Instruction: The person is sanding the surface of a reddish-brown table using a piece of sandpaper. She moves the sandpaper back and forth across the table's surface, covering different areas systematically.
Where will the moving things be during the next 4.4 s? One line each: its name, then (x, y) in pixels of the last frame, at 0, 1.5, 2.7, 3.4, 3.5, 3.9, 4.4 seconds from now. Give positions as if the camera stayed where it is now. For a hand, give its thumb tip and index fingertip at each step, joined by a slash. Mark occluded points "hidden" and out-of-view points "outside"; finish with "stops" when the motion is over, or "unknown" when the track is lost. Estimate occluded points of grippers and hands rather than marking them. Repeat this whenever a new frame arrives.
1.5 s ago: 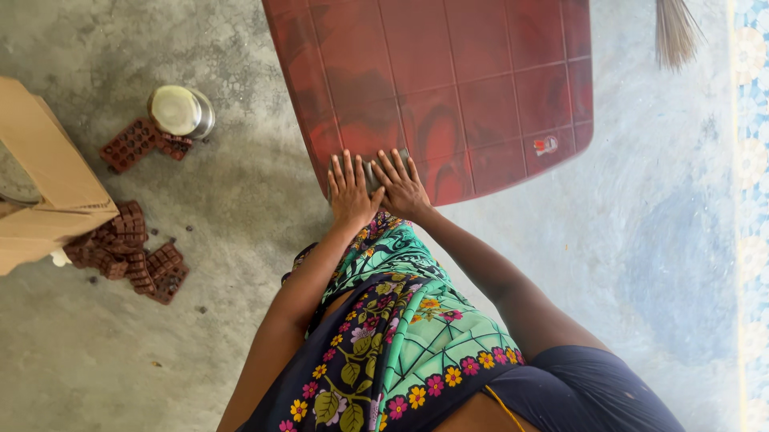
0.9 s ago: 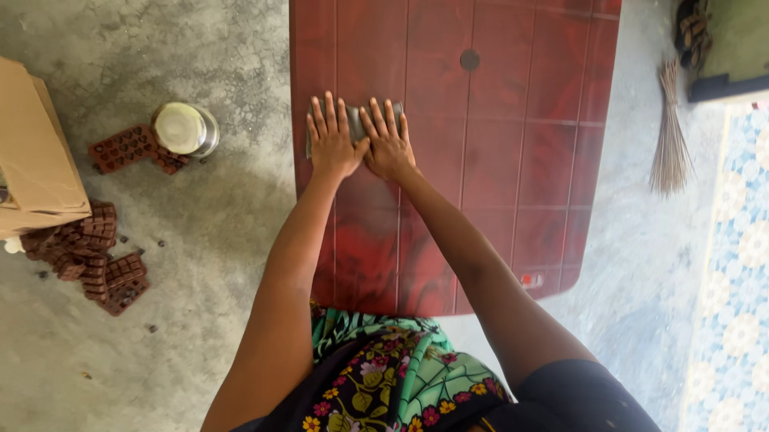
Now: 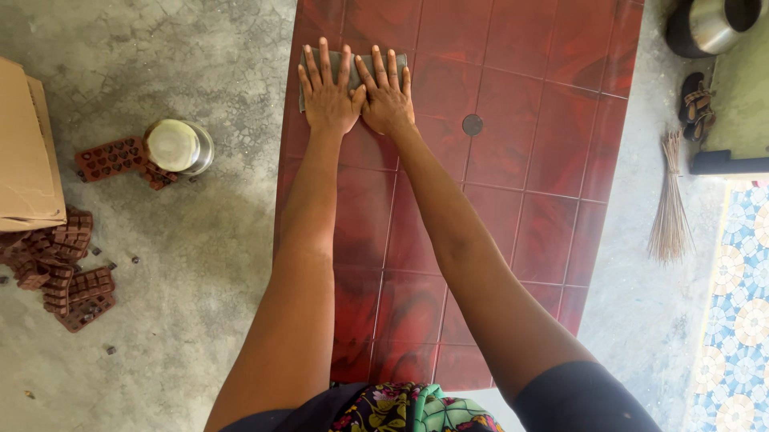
grey folded sandpaper: (353, 82) (311, 389) (317, 125) (348, 225) (356, 262) (310, 357) (283, 292)
left hand: (365, 88)/(344, 48) (319, 399)/(301, 363) (325, 135)/(298, 89) (350, 249)/(353, 202) (344, 293)/(361, 249) (272, 379)/(313, 349) (260, 286)/(294, 278)
right hand: (354, 90)/(358, 55) (308, 398)/(323, 365) (304, 136)/(316, 101) (336, 237)/(363, 206) (341, 272)/(372, 246) (297, 362)/(337, 348) (249, 299)/(303, 283)

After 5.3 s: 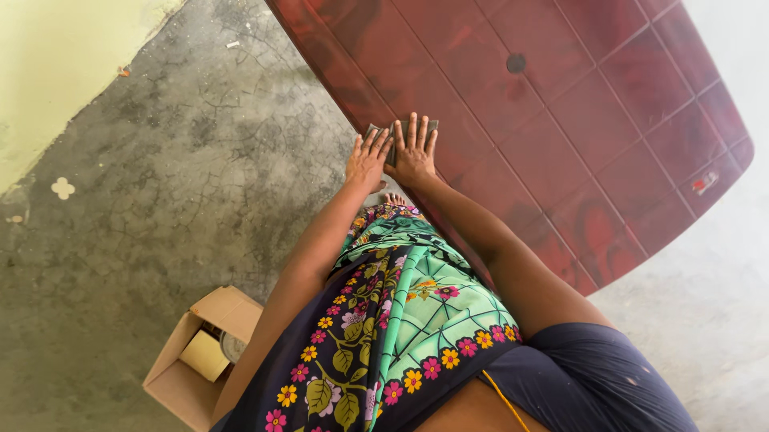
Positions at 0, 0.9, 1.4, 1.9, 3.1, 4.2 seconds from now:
grey folded sandpaper: (400, 144) (302, 22) outside outside outside outside
left hand: (384, 186)/(390, 137) (294, 59)/(299, 7) outside outside outside outside
right hand: (380, 167)/(399, 121) (288, 34)/outside outside outside outside outside

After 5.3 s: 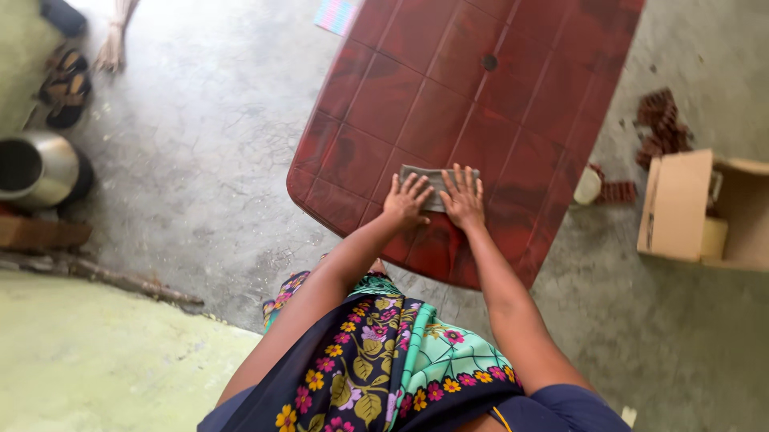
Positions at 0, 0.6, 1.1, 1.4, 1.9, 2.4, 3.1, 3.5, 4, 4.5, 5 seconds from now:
grey folded sandpaper: (439, 190) (401, 255) (320, 207) (323, 204) (370, 214) (492, 256) (497, 212) (409, 157) (318, 142) (319, 204) (311, 152)
left hand: (429, 223)/(431, 187) (370, 281)/(391, 252) (243, 256)/(243, 217) (207, 271)/(208, 230) (349, 234)/(353, 203) (477, 272)/(487, 242) (480, 227)/(498, 196) (400, 174)/(403, 137) (300, 164)/(307, 125) outside outside
right hand: (439, 192)/(443, 167) (393, 268)/(412, 243) (316, 224)/(327, 193) (316, 244)/(302, 217) (356, 232)/(361, 206) (476, 271)/(491, 255) (477, 232)/(499, 216) (394, 185)/(411, 159) (304, 153)/(312, 133) (295, 200)/(315, 193) (277, 164)/(298, 138)

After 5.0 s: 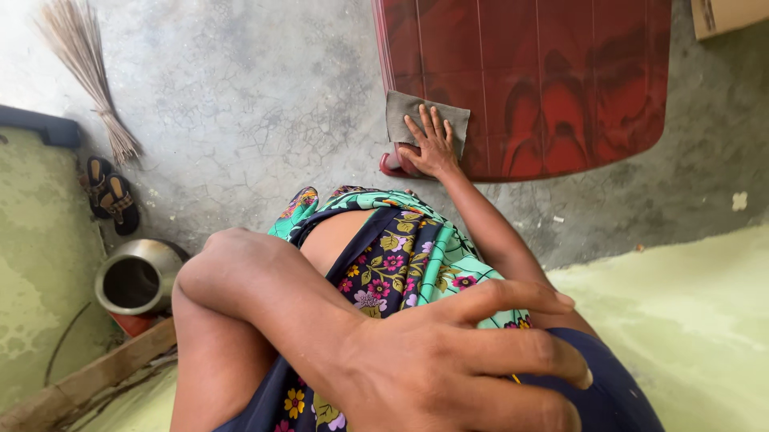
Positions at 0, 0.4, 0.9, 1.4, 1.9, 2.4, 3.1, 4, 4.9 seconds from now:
grey folded sandpaper: (427, 124) (427, 119) (421, 137) (434, 143) (424, 61) outside outside (444, 144) (467, 113)
left hand: outside/(538, 419) outside (522, 179)/(547, 149) (422, 167)/(425, 133) (418, 78)/(406, 44) outside outside (441, 167)/(424, 140) (480, 118)/(472, 89)
right hand: (400, 152)/(406, 117) (402, 141)/(407, 111) (433, 152)/(425, 131) (434, 163)/(441, 138) (420, 86)/(419, 56) outside outside (445, 169)/(438, 142) (481, 117)/(484, 88)

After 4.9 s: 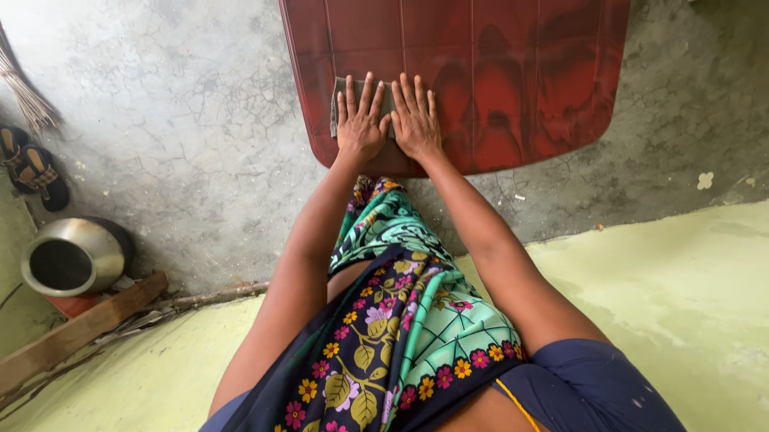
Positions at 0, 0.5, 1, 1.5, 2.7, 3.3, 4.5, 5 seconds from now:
grey folded sandpaper: (377, 109) outside outside outside (460, 160) (478, 39) outside (501, 78)
left hand: (390, 117)/(380, 82) outside outside outside (462, 168)/(454, 137) (480, 39)/(469, 5) outside (498, 85)/(485, 53)
right hand: (394, 113)/(396, 81) outside outside outside (463, 168)/(462, 142) (479, 41)/(479, 9) outside (500, 83)/(497, 53)

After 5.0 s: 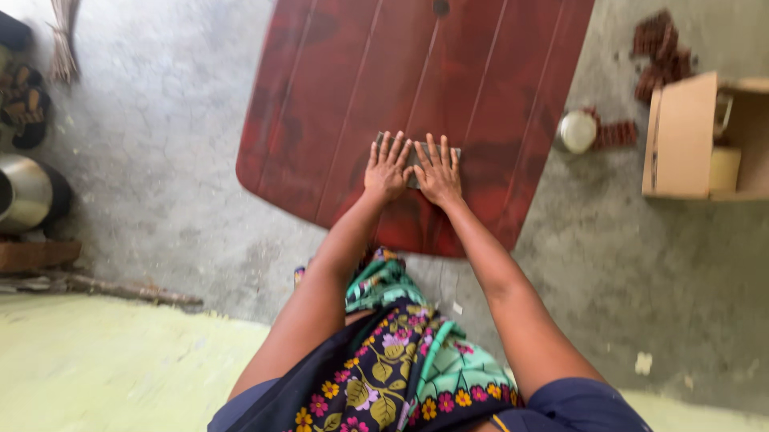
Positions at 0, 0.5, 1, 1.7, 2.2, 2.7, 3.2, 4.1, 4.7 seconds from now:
grey folded sandpaper: (417, 164) (412, 239) (451, 196) (498, 62) (527, 53) (537, 108) (506, 199) (385, 238) (263, 196)
left hand: (412, 168)/(408, 139) (410, 253)/(408, 219) (450, 204)/(451, 173) (500, 68)/(495, 39) (529, 63)/(523, 33) (544, 119)/(548, 88) (508, 216)/(519, 187) (375, 261)/(389, 225) (256, 222)/(258, 179)
right hand: (415, 169)/(417, 142) (412, 248)/(416, 224) (450, 199)/(458, 176) (498, 67)/(502, 41) (526, 57)/(531, 34) (540, 115)/(554, 93) (511, 207)/(528, 188) (376, 255)/(395, 225) (267, 216)/(265, 178)

